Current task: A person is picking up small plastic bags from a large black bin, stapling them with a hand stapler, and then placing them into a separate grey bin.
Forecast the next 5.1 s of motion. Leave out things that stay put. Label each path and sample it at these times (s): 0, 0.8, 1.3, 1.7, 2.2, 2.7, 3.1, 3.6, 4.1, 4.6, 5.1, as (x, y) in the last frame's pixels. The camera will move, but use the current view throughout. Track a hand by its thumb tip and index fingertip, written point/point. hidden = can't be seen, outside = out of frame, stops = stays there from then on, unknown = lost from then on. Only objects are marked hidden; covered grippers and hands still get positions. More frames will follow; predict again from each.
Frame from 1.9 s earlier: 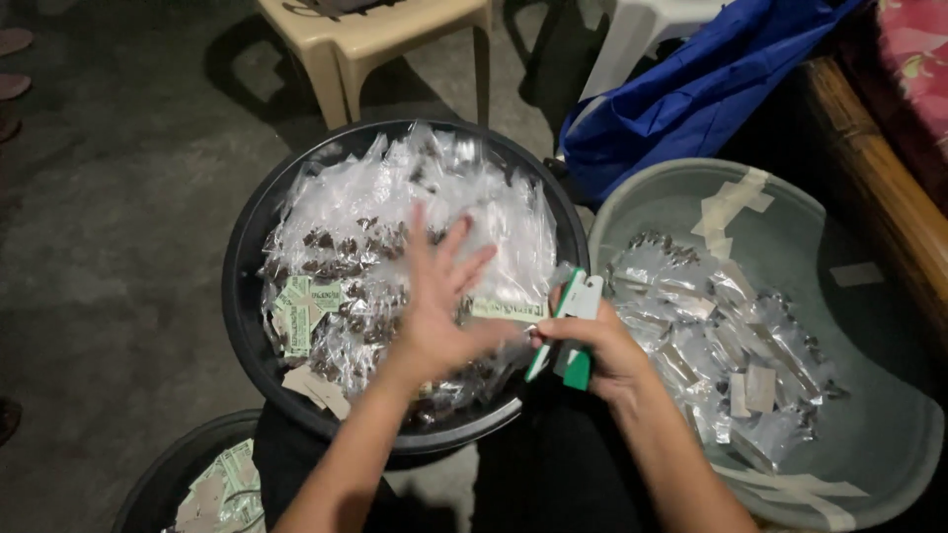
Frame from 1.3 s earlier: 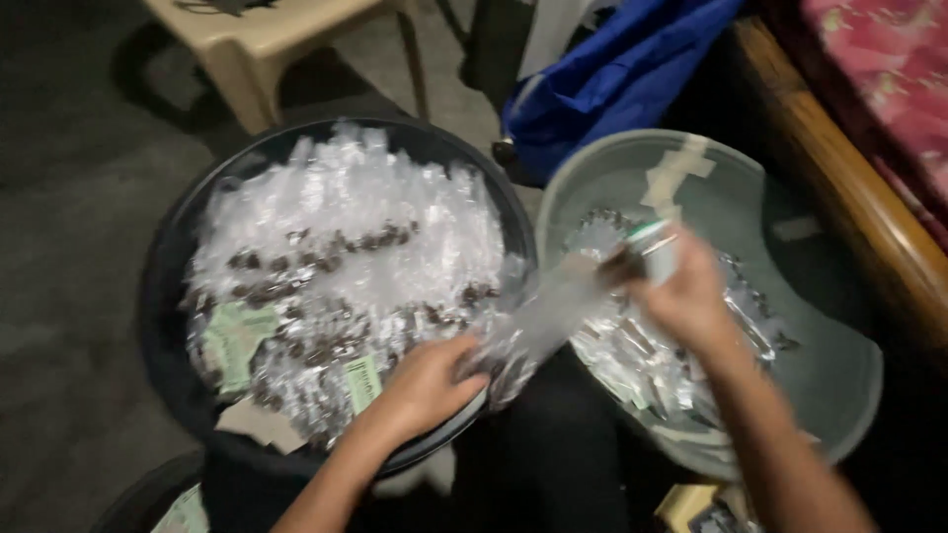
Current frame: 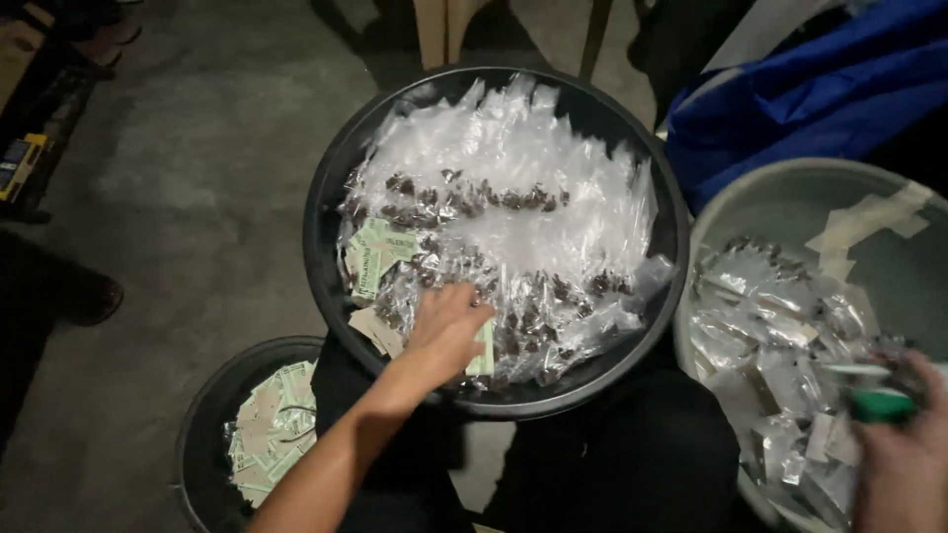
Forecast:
green and white stapler: (877, 391) (628, 311) (675, 300) (663, 255) (696, 310) (706, 325) (698, 294) (705, 296) (716, 256) (647, 247) (671, 258)
green printed label card: (480, 348) (566, 312) (595, 286) (580, 232) (610, 264) (617, 275) (628, 259) (625, 295) (580, 274) (580, 298) (595, 240)
small clear plastic bag: hidden hidden hidden (540, 80) (583, 168) (604, 169) (610, 208) (581, 327) (560, 351) (575, 377) (579, 282)
left hand: (481, 353)/(496, 318) (598, 292)/(607, 277) (459, 118)/(457, 124) (514, 91)/(498, 85) (551, 159)/(528, 164) (563, 170)/(533, 178) (587, 266)/(557, 261) (595, 300)/(611, 300) (567, 295)/(555, 248) (587, 316)/(583, 304) (455, 127)/(472, 110)
right hand: (840, 403)/(901, 354) (587, 326)/(605, 299) (625, 300)/(635, 288) (608, 260)/(630, 243) (635, 316)/(667, 278) (639, 311)/(677, 289) (630, 282)/(671, 259) (618, 301)/(657, 268) (768, 220)/(741, 199) (647, 202)/(645, 246) (625, 250)/(646, 238)

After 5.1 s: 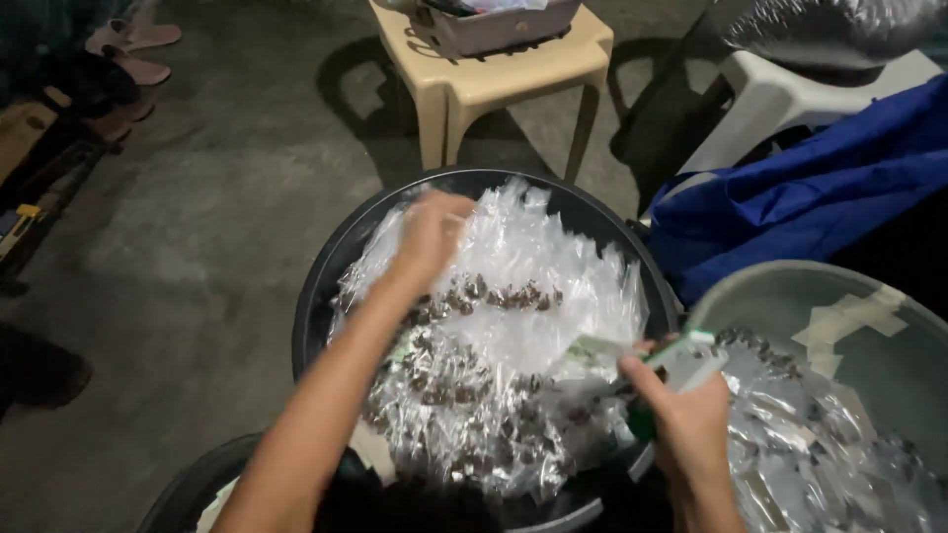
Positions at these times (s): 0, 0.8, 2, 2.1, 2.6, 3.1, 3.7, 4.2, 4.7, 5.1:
green and white stapler: (674, 373) (674, 390) outside (910, 460) (730, 389) (712, 397) (713, 380) (757, 386) (776, 440) (746, 436)
green printed label card: (597, 354) (582, 361) (716, 416) (721, 429) (623, 388) (645, 362) (620, 347) (641, 322) (629, 418) (642, 425)
small clear plastic bag: (581, 392) (568, 413) hidden hidden hidden hidden hidden hidden hidden hidden
small clear plastic bag: hidden (517, 250) (682, 469) (688, 483) (606, 442) (607, 391) (596, 394) hidden hidden hidden
small clear plastic bag: hidden hidden hidden hidden hidden hidden (521, 192) (671, 366) (686, 420) (650, 494)
left hand: (455, 228)/(472, 212) (536, 238)/(502, 246) (688, 427)/(691, 402) (690, 429)/(700, 420) (595, 396)/(599, 383) (445, 198)/(448, 209) (498, 205)/(497, 210) (667, 465)/(648, 407) (708, 474)/(730, 392) (665, 480)/(711, 495)
right hand: (626, 362)/(647, 349) (615, 377)/(645, 373) outside (865, 385)/(825, 399) (722, 338)/(694, 355) (668, 387)/(689, 370) (651, 369)/(673, 363) (685, 366)/(722, 363) (675, 415)/(729, 397) (658, 428)/(702, 402)

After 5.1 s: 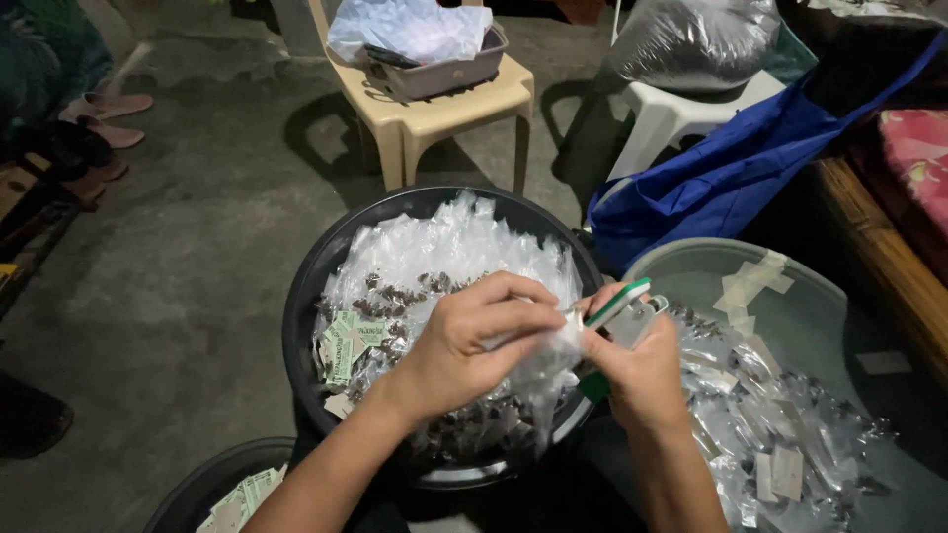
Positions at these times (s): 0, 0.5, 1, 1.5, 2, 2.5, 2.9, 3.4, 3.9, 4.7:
green and white stapler: (619, 321) (640, 301) (598, 284) (594, 293) (570, 305) (614, 333) (564, 353) (589, 344) (596, 348) outside
green printed label card: (541, 314) (531, 312) (539, 326) (543, 334) (549, 320) (554, 307) (523, 336) (533, 334) (534, 356) hidden
small clear plastic bag: (551, 360) (534, 362) (536, 379) (541, 384) (546, 394) (540, 343) (523, 380) (517, 378) (532, 400) outside
left hand: (549, 332)/(568, 323) (535, 328)/(531, 305) (536, 340)/(526, 330) (539, 348)/(530, 337) (544, 362)/(532, 351) (553, 367)/(514, 297) (499, 362)/(518, 334) (522, 360)/(532, 323) (522, 370)/(534, 330) (466, 425)/(474, 405)
right hand: (561, 327)/(591, 307) (631, 257)/(628, 270) (587, 248)/(593, 280) (586, 260)/(591, 291) (559, 269)/(567, 296) (565, 339)/(589, 326) (554, 364)/(559, 341) (567, 357)/(580, 333) (568, 368)/(585, 339) outside

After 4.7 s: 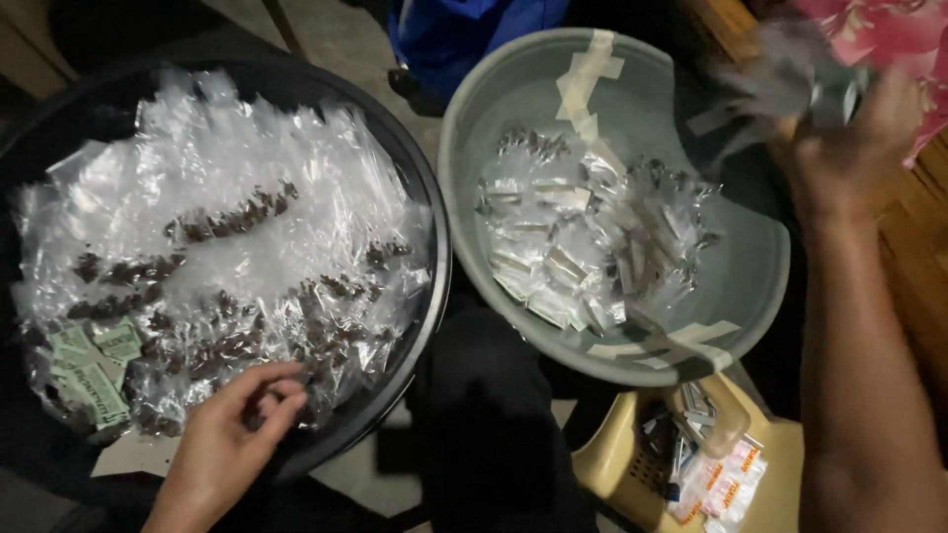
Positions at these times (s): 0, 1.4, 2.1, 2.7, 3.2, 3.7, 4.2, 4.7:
green and white stapler: (837, 96) (426, 245) (422, 212) (400, 196) (353, 199) (379, 245) (340, 209) (406, 188)
green printed label card: hidden hidden (366, 222) (308, 206) (216, 243) (217, 290) (293, 293) (298, 264)
small clear plastic bag: hidden hidden hidden (171, 91) (232, 255) (250, 369) (318, 354) (331, 306)
left hand: (300, 403)/(305, 371) (198, 464)/(205, 472) (144, 94)/(167, 128) (154, 131)/(154, 156) (237, 340)/(158, 269) (247, 365)/(223, 301) (302, 307)/(282, 288) (296, 275)/(295, 275)
right hand: (810, 107)/(861, 84) (406, 233)/(404, 214) (383, 227)/(409, 196) (348, 213)/(357, 194) (277, 234)/(301, 200) (308, 281)/(344, 231) (309, 162)/(340, 215) (391, 145)/(382, 173)

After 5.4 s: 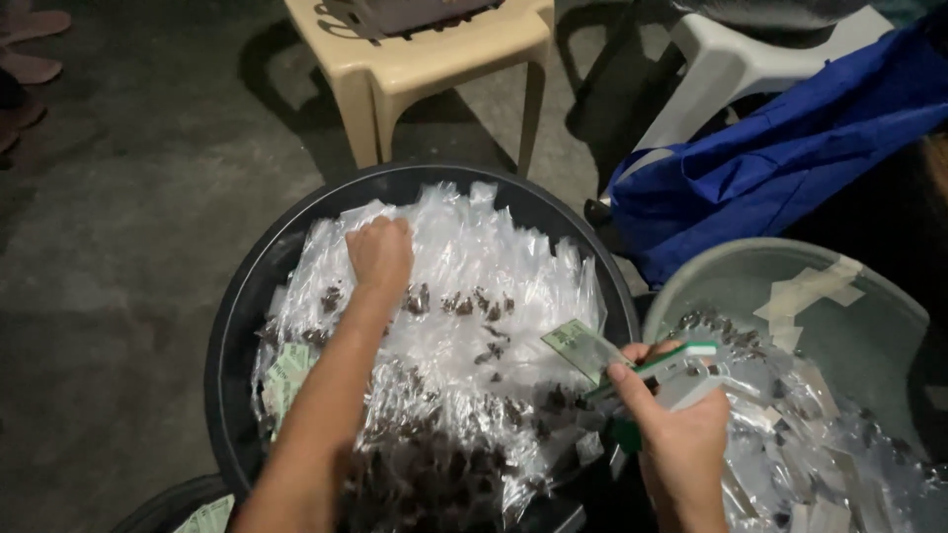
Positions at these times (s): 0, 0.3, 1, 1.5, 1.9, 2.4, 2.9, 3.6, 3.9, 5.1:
green and white stapler: (667, 381) (625, 383) (782, 509) (821, 524) (574, 392) (634, 403) (673, 397) (702, 416) (750, 528) (656, 394)
green printed label card: (584, 351) (541, 351) (635, 497) (556, 443) (524, 453) (567, 376) (596, 359) (559, 362) (565, 472) (569, 459)
small clear plastic bag: (563, 392) (532, 412) hidden hidden hidden hidden hidden hidden hidden hidden
small clear plastic bag: hidden (455, 221) outside (531, 515) (531, 515) (534, 436) (569, 397) hidden hidden hidden
small clear plastic bag: hidden hidden hidden hidden hidden hidden hidden (574, 430) (622, 486) outside
left hand: (391, 239)/(405, 251) (434, 228)/(414, 232) (584, 509)/outside (538, 452)/(518, 416) (528, 484)/(528, 465) (539, 387)/(551, 364) (458, 233)/(469, 242) outside/(549, 466) (579, 512)/(658, 456) (583, 498)/(585, 473)
right hand: (614, 368)/(641, 357) (569, 385)/(592, 357) (662, 493)/(709, 493) (766, 439)/(812, 463) (557, 352)/(571, 398) (583, 399)/(613, 378) (624, 385)/(651, 372) (615, 393)/(643, 390) (633, 484)/(701, 487) (633, 347)/(635, 398)

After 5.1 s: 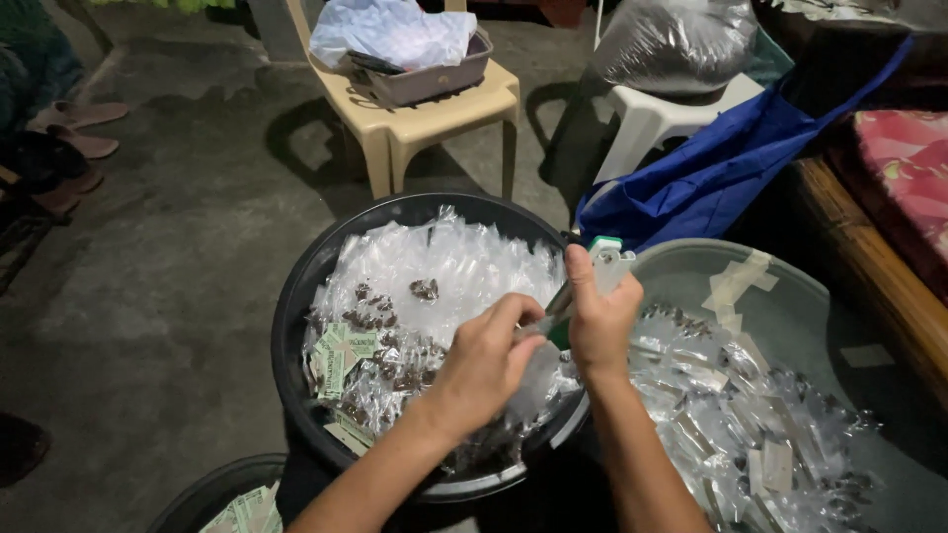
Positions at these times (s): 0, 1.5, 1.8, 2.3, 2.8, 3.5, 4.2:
green and white stapler: (590, 281) (569, 354) (580, 348) (590, 363) (829, 251) (737, 347) (564, 322)
green printed label card: (539, 326) (524, 337) (529, 351) (538, 366) hidden hidden hidden
small clear plastic bag: (530, 378) (522, 376) (511, 380) (519, 418) (719, 302) hidden hidden
green printed label card: hidden hidden hidden hidden hidden (357, 333) (484, 292)
left hand: (549, 345)/(548, 323) (504, 365)/(499, 366) (505, 341)/(509, 298) (537, 382)/(554, 345) (491, 440)/(502, 426) (354, 357)/(364, 329) (468, 286)/(458, 282)
right hand: (571, 251)/(578, 289) (559, 360)/(567, 339) (551, 371)/(564, 348) (592, 399)/(573, 346) (800, 257)/(824, 245) (721, 350)/(736, 356) (514, 328)/(531, 301)

